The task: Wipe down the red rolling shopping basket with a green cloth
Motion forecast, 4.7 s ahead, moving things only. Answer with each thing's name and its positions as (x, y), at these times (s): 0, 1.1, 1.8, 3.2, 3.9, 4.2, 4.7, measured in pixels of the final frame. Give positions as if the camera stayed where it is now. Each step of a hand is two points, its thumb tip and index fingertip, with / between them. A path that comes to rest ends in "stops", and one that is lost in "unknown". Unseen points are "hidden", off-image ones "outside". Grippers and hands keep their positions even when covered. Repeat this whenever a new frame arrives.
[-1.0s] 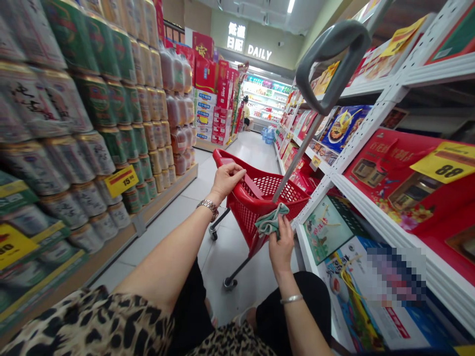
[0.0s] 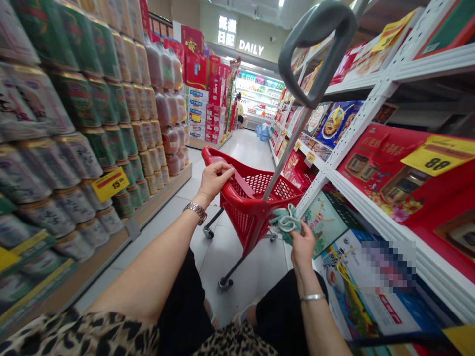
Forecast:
red rolling shopping basket: (256, 203) (251, 199) (248, 201) (268, 211) (269, 208) (270, 210) (271, 211)
green cloth: (286, 222) (231, 196) (247, 203) (259, 209) (251, 204) (252, 205) (266, 213)
left hand: (235, 170)/(231, 174) (205, 180)/(201, 174) (198, 175)/(190, 165) (213, 167)/(211, 162) (232, 175)/(223, 183) stops
right hand: (288, 228)/(293, 219) (231, 197)/(232, 188) (248, 202)/(247, 195) (262, 209)/(261, 202) (254, 205)/(255, 198) (254, 207)/(254, 198) (268, 215)/(267, 206)

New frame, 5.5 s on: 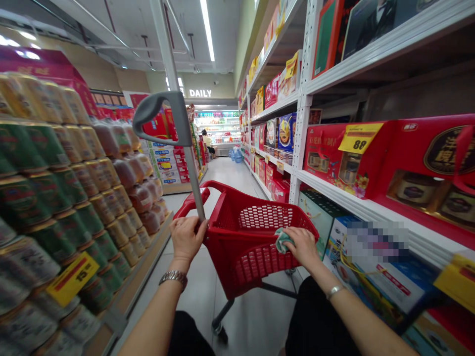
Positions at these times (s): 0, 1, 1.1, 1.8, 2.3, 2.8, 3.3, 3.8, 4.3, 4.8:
green cloth: (283, 240) (312, 232) (312, 232) (235, 252) (277, 247) (314, 244) (307, 245) (241, 269) (246, 273) (287, 262)
right hand: (287, 241)/(281, 232) (317, 239)/(311, 228) (317, 239)/(312, 228) (236, 266)/(230, 264) (284, 255)/(275, 251) (326, 253)/(314, 244) (308, 256)/(301, 246) (248, 276)/(240, 276) (248, 282)/(244, 279) (290, 265)/(283, 264)

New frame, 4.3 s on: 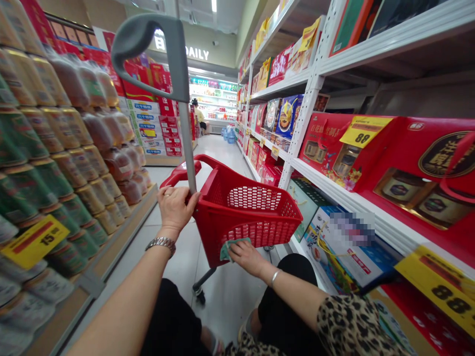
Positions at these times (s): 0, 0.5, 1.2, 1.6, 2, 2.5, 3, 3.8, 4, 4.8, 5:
red rolling shopping basket: (245, 211) (245, 212) (245, 211) (243, 211) (244, 211) (243, 212) (243, 213) (239, 212) (237, 209) (223, 195) (220, 192)
green cloth: (230, 248) (269, 241) (295, 236) (276, 241) (247, 251) (208, 203) (233, 208) (286, 216) (283, 216) (238, 218) (224, 226)
left hand: (197, 194)/(187, 202) (197, 193)/(186, 201) (197, 192)/(186, 201) (198, 192)/(187, 201) (197, 192)/(187, 201) (197, 193)/(186, 202) (194, 191)/(183, 199) (193, 189)/(182, 197) (191, 186)/(181, 192) unknown
right hand: (231, 256)/(228, 254) (273, 244)/(266, 243) (300, 243)/(294, 241) (282, 245)/(277, 244) (252, 250)/(247, 252) (215, 216)/(205, 208) (240, 217)/(233, 206) (292, 222)/(285, 211) (290, 222)/(283, 215) (242, 227)/(241, 219) (227, 235)/(226, 226)

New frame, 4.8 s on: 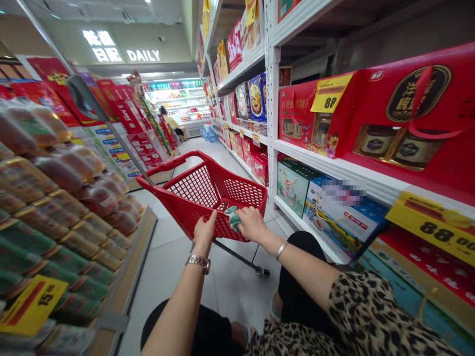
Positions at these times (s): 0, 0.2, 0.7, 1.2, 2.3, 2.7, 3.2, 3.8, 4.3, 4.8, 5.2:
red rolling shopping basket: (213, 200) (210, 197) (211, 200) (211, 199) (225, 204) (229, 203) (230, 200) (230, 203) (229, 204) stops
green cloth: (234, 218) (221, 229) (225, 233) (240, 225) (277, 212) (263, 230) (229, 260) (259, 244) (278, 231) (257, 254) (221, 272)
right hand: (239, 224)/(236, 217) (227, 237)/(223, 229) (234, 236)/(226, 231) (248, 227)/(241, 225) (283, 220)/(276, 213) (268, 240)/(261, 237) (231, 269)/(227, 270) (264, 247)/(258, 248) (285, 234)/(279, 234) (261, 259)/(257, 261) (222, 281)/(225, 284)

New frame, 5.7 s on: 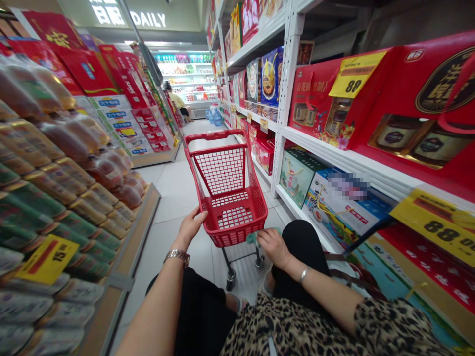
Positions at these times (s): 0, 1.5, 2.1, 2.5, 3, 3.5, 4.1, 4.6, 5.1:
green cloth: (253, 238) (224, 218) (221, 226) (228, 223) (248, 192) (264, 169) (257, 178) (225, 212) (211, 247)
left hand: (206, 212)/(205, 205) (205, 213)/(197, 220) (203, 218)/(193, 215) (201, 217)/(192, 212) (190, 218)/(185, 209) (188, 219)/(186, 216) (185, 219)/(186, 214) (179, 219)/(180, 214) (178, 219)/(181, 213)
right hand: (261, 240)/(255, 242) (233, 224)/(230, 218) (233, 229)/(222, 223) (240, 225)/(225, 219) (259, 192)/(246, 188) (274, 170)/(263, 167) (269, 180)/(257, 175) (236, 216)/(221, 210) (219, 263)/(211, 267)

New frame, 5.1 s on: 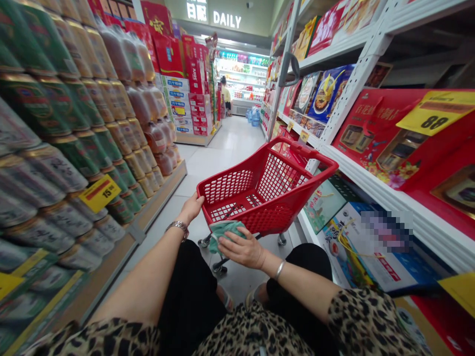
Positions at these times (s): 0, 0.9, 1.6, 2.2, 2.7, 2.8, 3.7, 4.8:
red rolling shopping basket: (258, 195) (256, 197) (256, 195) (258, 194) (255, 196) (254, 196) (252, 196) (248, 197)
green cloth: (223, 233) (306, 196) (264, 216) (219, 243) (264, 229) (270, 226) (252, 233) (291, 211)
right hand: (226, 251)/(218, 252) (314, 203)/(307, 194) (268, 227)/(262, 215) (218, 255)/(213, 254) (270, 231)/(260, 230) (276, 229)/(267, 227) (260, 237)/(253, 237) (299, 218)/(291, 212)

